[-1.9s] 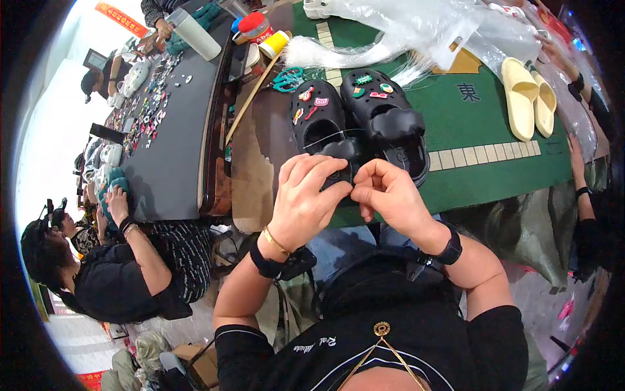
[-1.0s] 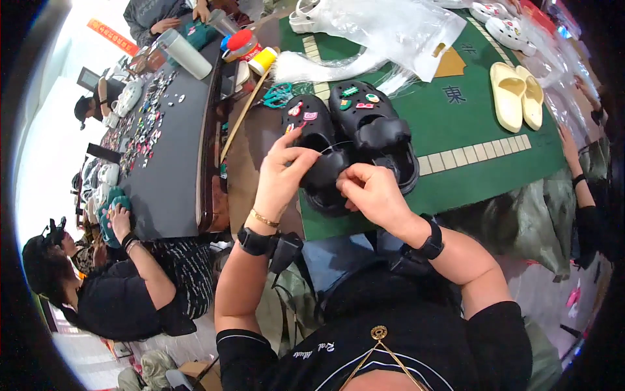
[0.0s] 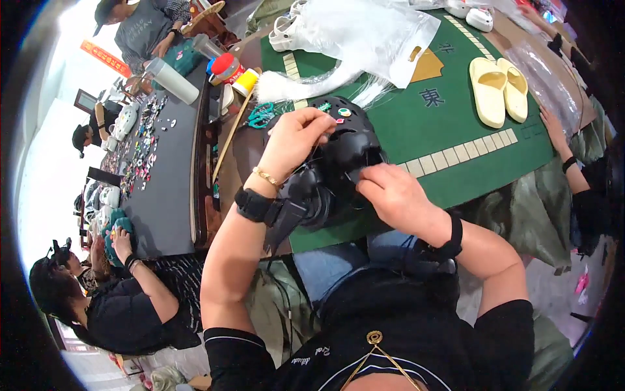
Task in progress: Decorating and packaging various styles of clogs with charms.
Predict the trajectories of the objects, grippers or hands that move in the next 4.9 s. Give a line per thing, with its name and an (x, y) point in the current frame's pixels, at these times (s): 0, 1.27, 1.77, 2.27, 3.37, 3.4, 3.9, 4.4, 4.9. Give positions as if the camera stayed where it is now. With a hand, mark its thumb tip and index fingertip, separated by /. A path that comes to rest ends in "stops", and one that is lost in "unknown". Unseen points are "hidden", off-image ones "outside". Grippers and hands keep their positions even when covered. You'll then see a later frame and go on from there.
clear plastic loop tie: (347, 161) (343, 129) (340, 138) (340, 143) (342, 153) stops
left hand: (326, 116)/(332, 123) (339, 139)/(345, 143) (338, 146)/(339, 152) (336, 151)/(338, 155) (340, 159)/(335, 159) (340, 160)/(335, 159) (344, 157)/(342, 157) stops
right hand: (370, 197)/(367, 189) (352, 129)/(347, 124) (348, 140)/(346, 134) (348, 145)/(346, 139) (353, 155)/(349, 151) (353, 158)/(349, 153) (354, 151)/(351, 147) stops

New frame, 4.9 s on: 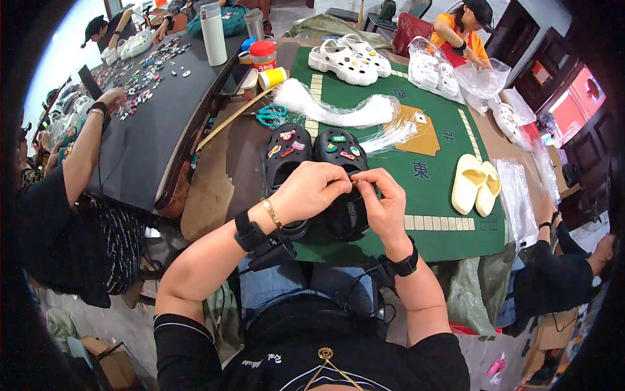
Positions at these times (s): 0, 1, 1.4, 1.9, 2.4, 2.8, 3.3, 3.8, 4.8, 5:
black clog with pink charms: (288, 162) (288, 162) (288, 162) (288, 162) (288, 162) (288, 162) (291, 174) (307, 186) (480, 190) (480, 190)
black clog with green charms: (342, 178) (342, 178) (342, 178) (342, 178) (342, 178) (342, 178) (344, 168) (360, 170) (467, 160) (467, 160)
clear plastic loop tie: (352, 181) (352, 178) (348, 180) (349, 179) (346, 177) (334, 210) (317, 164) hidden hidden hidden
left hand: (348, 186)/(344, 187) (347, 184)/(342, 181) (342, 181)/(341, 178) (342, 180)/(340, 176) (338, 180)/(339, 175) (242, 154)/(238, 144) (244, 171)/(240, 160) (245, 170)/(244, 162) (248, 155)/(248, 152) (248, 158)/(249, 157)
right hand: (359, 184)/(356, 180) (356, 181)/(357, 174) (352, 185)/(354, 181) (356, 184)/(359, 180) (352, 183)/(357, 173) (357, 225)/(361, 217) (314, 203)/(333, 189) (349, 198)/(348, 185) (425, 133)/(432, 130) (389, 100)/(392, 89)

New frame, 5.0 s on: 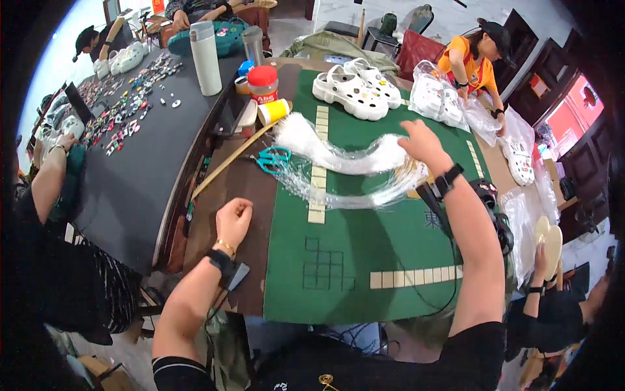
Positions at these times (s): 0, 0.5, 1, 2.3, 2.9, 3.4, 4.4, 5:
white clog with star charm: (376, 84) (372, 81) (374, 82) (303, 242) (291, 255) (296, 251) stops
white clog with carrot charm: (351, 95) (343, 96) (343, 101) (355, 268) (350, 260) stops
clear plastic loop tie: hidden hidden hidden hidden hidden (389, 213) (368, 323) (336, 298)
left hand: (248, 207)/(249, 204) (247, 221)/(249, 219) (248, 222)/(249, 220) (290, 261)/(275, 226) (280, 297)/(277, 271) (296, 297)/(297, 279) (282, 274)/(287, 259) (293, 274)/(292, 267)
right hand: (402, 142)/(405, 127) (351, 85)/(362, 72) (355, 85)/(360, 83) (371, 271)/(369, 238) (373, 230)/(379, 215) (397, 214)/(397, 214) (388, 325)/(390, 324) (356, 310)/(357, 309)

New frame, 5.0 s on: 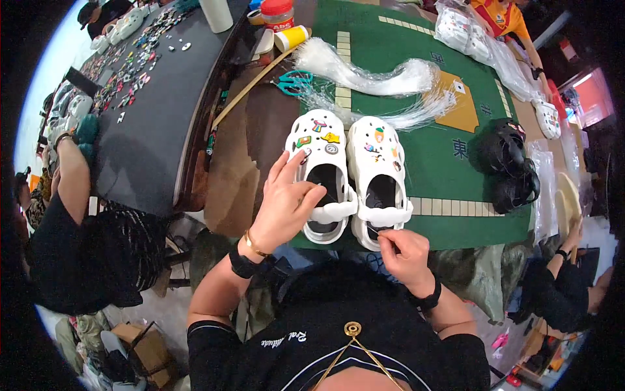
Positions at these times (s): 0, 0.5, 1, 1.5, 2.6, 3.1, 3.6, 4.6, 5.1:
clear plastic loop tie: (363, 223) (353, 214) (339, 201) (366, 221) (388, 188) (366, 176) (361, 179) (357, 181) (356, 183)
left hand: (319, 197)/(318, 190) (330, 187)/(322, 183) (303, 163)/(301, 159) (354, 181)/(355, 181) (377, 178)/(379, 170) (349, 175)/(353, 179) (347, 176)/(354, 183) (345, 182)/(353, 192) (343, 182)/(352, 195)
right hand: (383, 237)/(385, 236) (377, 239)/(380, 237) (408, 236)/(410, 232) (382, 272)/(380, 268) (398, 203)/(403, 187) (382, 184)/(382, 177) (373, 189)/(372, 182) (372, 192)/(371, 186) (370, 192)/(369, 188)

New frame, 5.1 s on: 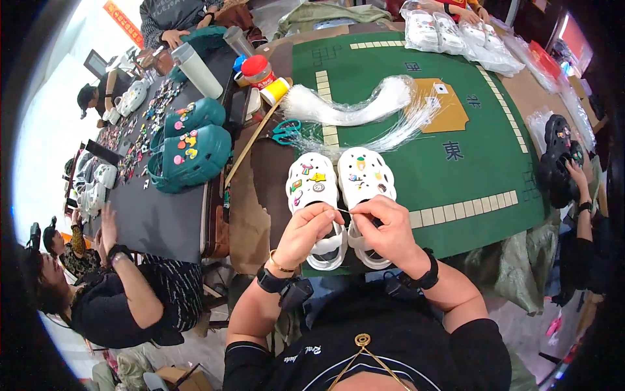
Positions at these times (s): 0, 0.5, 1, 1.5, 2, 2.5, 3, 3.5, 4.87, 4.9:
white clog with carrot charm: (368, 203) (368, 203) (368, 203) (368, 203) (368, 203) (368, 203) (368, 203) (368, 203) (410, 170) (425, 168)
clear plastic loop tie: (344, 211) (346, 216) (356, 221) (350, 221) (357, 215) (357, 218) (359, 213) (363, 227) hidden hidden
left hand: (332, 212)/(343, 222) (340, 218)/(344, 231) (349, 220)/(350, 234) (344, 220)/(341, 232) (351, 216)/(350, 209) (354, 224)/(351, 218) (355, 220)/(352, 214) (358, 238)/(356, 232) (164, 153)/(162, 144) (162, 156)/(159, 146)
right hand: (358, 217)/(355, 214) (357, 218)/(355, 214) (363, 224)/(362, 223) (358, 223)/(357, 222) (364, 219)/(364, 218) (367, 221)/(368, 219) (366, 218)/(365, 214) (368, 235)/(366, 230) (444, 179)/(436, 156) (459, 174)/(453, 150)

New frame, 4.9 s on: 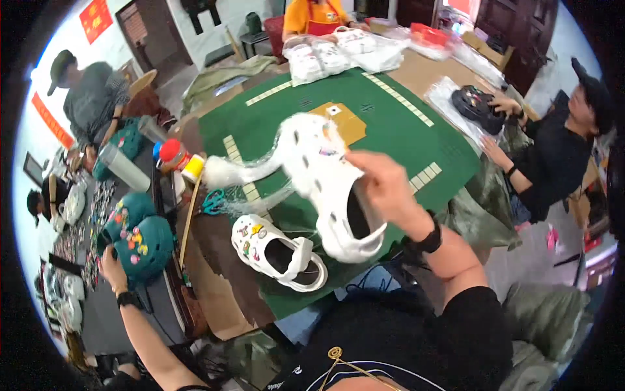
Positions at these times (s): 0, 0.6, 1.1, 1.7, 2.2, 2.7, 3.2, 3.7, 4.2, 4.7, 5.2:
white clog with star charm: (277, 253) (394, 187) (387, 182) (399, 169) stops
white clog with carrot charm: (328, 186) (429, 106) (425, 123) stops
teal clog with orange flower charm: (127, 216) (152, 215) (247, 241) (246, 249) (245, 263) (251, 254) (248, 252) (248, 251) (246, 251) (250, 254) (252, 253)
teal clog with yellow charms: (140, 250) (188, 265) (293, 260) (300, 239) (300, 239) (300, 239) (296, 239) (296, 239) (294, 240) (295, 234) (298, 233)
clear plastic loop tie: hidden hidden hidden hidden hidden hidden hidden hidden (288, 169) (307, 141) (320, 134)
left hand: (116, 256)/(111, 247) (140, 285)/(130, 266) (265, 279)/(242, 260) (239, 291)/(217, 277) (266, 317)/(252, 302) (290, 301)/(277, 291) (277, 282)/(266, 275) (283, 277)/(268, 266) (297, 260)/(284, 237) (300, 244)/(285, 235) (305, 252)/(289, 234)
right hand: (365, 176)/(349, 159) (439, 98)/(439, 91) (370, 211)/(361, 195) (353, 237)/(346, 216) (317, 210)/(308, 194) (330, 255)/(320, 241) (311, 240)/(306, 229) (306, 178)/(301, 171) (293, 175)/(294, 174) (312, 120)/(311, 122) (327, 125)/(327, 124)

